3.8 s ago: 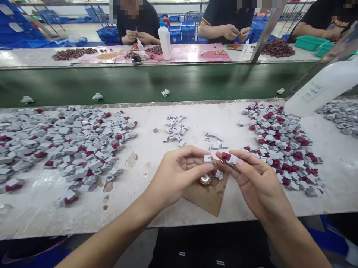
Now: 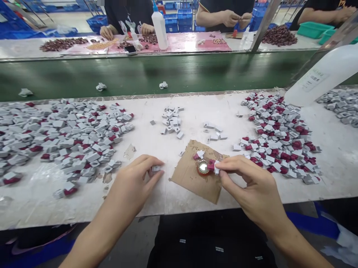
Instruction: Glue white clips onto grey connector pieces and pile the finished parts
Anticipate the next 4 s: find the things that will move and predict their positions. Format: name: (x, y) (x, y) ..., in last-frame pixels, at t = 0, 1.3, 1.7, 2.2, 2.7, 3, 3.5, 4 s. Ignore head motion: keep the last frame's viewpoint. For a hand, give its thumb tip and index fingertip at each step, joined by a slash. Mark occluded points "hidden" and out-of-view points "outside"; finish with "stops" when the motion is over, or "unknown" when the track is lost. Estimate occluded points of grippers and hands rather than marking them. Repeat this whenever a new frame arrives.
grey and maroon connector: (214, 165) hidden hidden (252, 90) (162, 73) (146, 70) stops
grey and maroon connector: hidden (272, 76) (272, 76) (272, 76) (256, 77) (245, 80) (235, 144) (233, 169)
small white clip: (156, 168) (219, 147) (220, 146) (225, 121) hidden hidden hidden hidden
small white clip: hidden hidden hidden hidden hidden hidden (197, 122) (166, 158)
left hand: (162, 168)/(164, 167) (227, 152)/(223, 145) (229, 151)/(226, 144) (234, 123)/(229, 121) unknown
right hand: (221, 171)/(215, 170) (236, 146)/(236, 144) (235, 146)/(235, 144) (232, 121)/(230, 118) (251, 79)/(255, 79) (242, 81)/(247, 82) (234, 150)/(230, 146) (241, 177)/(236, 176)

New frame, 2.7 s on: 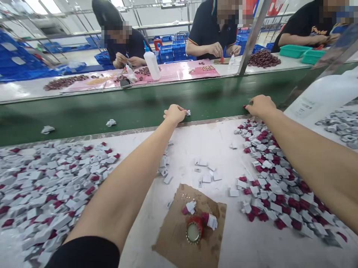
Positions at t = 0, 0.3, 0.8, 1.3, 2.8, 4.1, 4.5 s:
grey and maroon connector: (134, 145) (124, 126) stops
grey and maroon connector: (248, 105) (237, 113) (229, 246) outside hidden (189, 116) (124, 134)
small white clip: hidden hidden (188, 166) (152, 219) (203, 224) hidden hidden
right hand: (243, 105)/(247, 107) (233, 111)/(240, 113) (231, 218)/(228, 204) (247, 250)/(240, 251) (228, 237)/(225, 223) unknown

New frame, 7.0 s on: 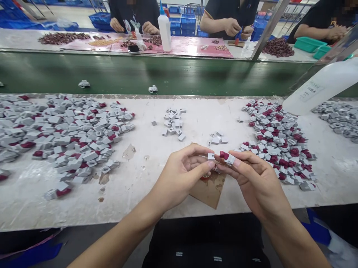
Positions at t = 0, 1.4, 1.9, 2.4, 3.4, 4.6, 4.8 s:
grey and maroon connector: (227, 158) (199, 84) (153, 77) stops
grey and maroon connector: hidden (248, 95) (247, 94) (230, 151) (213, 167) (239, 142) (226, 119)
small white clip: hidden hidden hidden hidden (172, 162) (219, 149) hidden
left hand: (219, 161)/(217, 155) (202, 87)/(199, 85) (228, 105)/(231, 106) (177, 140)/(181, 137) (175, 164)/(177, 160) (230, 155)/(226, 153) (221, 125)/(220, 122)
right hand: (231, 156)/(228, 154) (236, 105)/(235, 105) (242, 103)/(239, 105) (231, 166)/(228, 162) (218, 172)/(211, 174) (230, 151)/(228, 150) (226, 121)/(222, 116)

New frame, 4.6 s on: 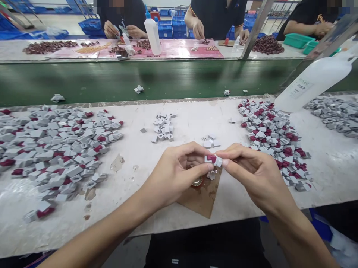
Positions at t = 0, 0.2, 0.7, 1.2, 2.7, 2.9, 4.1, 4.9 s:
grey and maroon connector: (215, 160) (212, 127) (186, 89) (146, 91) stops
grey and maroon connector: (227, 92) (227, 92) (215, 89) (220, 132) (215, 166) (215, 167) (176, 90) (143, 83)
grey and maroon connector: hidden hidden hidden hidden (263, 98) (263, 98) hidden (212, 137)
left hand: (219, 164)/(216, 162) (210, 131)/(209, 127) (186, 94)/(184, 91) (177, 117)/(176, 116) (214, 168)/(212, 159) (219, 167)/(215, 158) (178, 93)/(174, 92) (209, 137)/(212, 137)
right hand: (219, 160)/(216, 159) (216, 126)/(211, 121) (212, 94)/(209, 93) (223, 135)/(223, 133) (227, 157)/(223, 150) (227, 158)/(225, 153) (247, 90)/(248, 90) (211, 124)/(211, 138)

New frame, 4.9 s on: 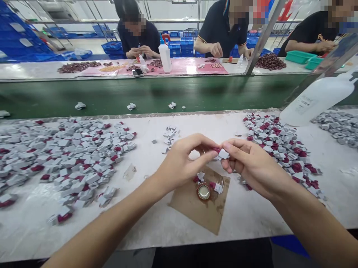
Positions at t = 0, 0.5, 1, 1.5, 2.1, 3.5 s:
grey and maroon connector: (222, 153) (222, 185) (211, 198) (211, 197) (228, 172) (207, 87)
small white clip: hidden hidden (171, 161) (173, 174) (214, 168) hidden
left hand: (219, 152)/(221, 151) (185, 160)/(187, 153) (175, 163)/(173, 162) (174, 176)/(174, 177) (221, 174)/(218, 167) (207, 88)/(198, 96)
right hand: (221, 141)/(220, 153) (227, 187)/(221, 181) (216, 199)/(210, 193) (218, 195)/(209, 191) (232, 172)/(229, 166) (292, 100)/(314, 94)

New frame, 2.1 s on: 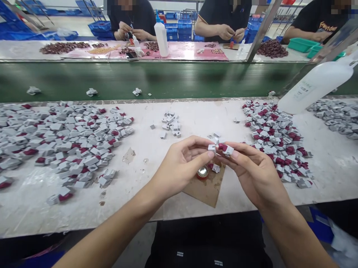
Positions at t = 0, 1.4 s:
grey and maroon connector: (226, 150) (200, 77)
large white squeeze bottle: (313, 87) (314, 78)
left hand: (219, 151)/(216, 147) (206, 71)/(196, 81)
right hand: (230, 149)/(226, 145) (289, 86)/(311, 81)

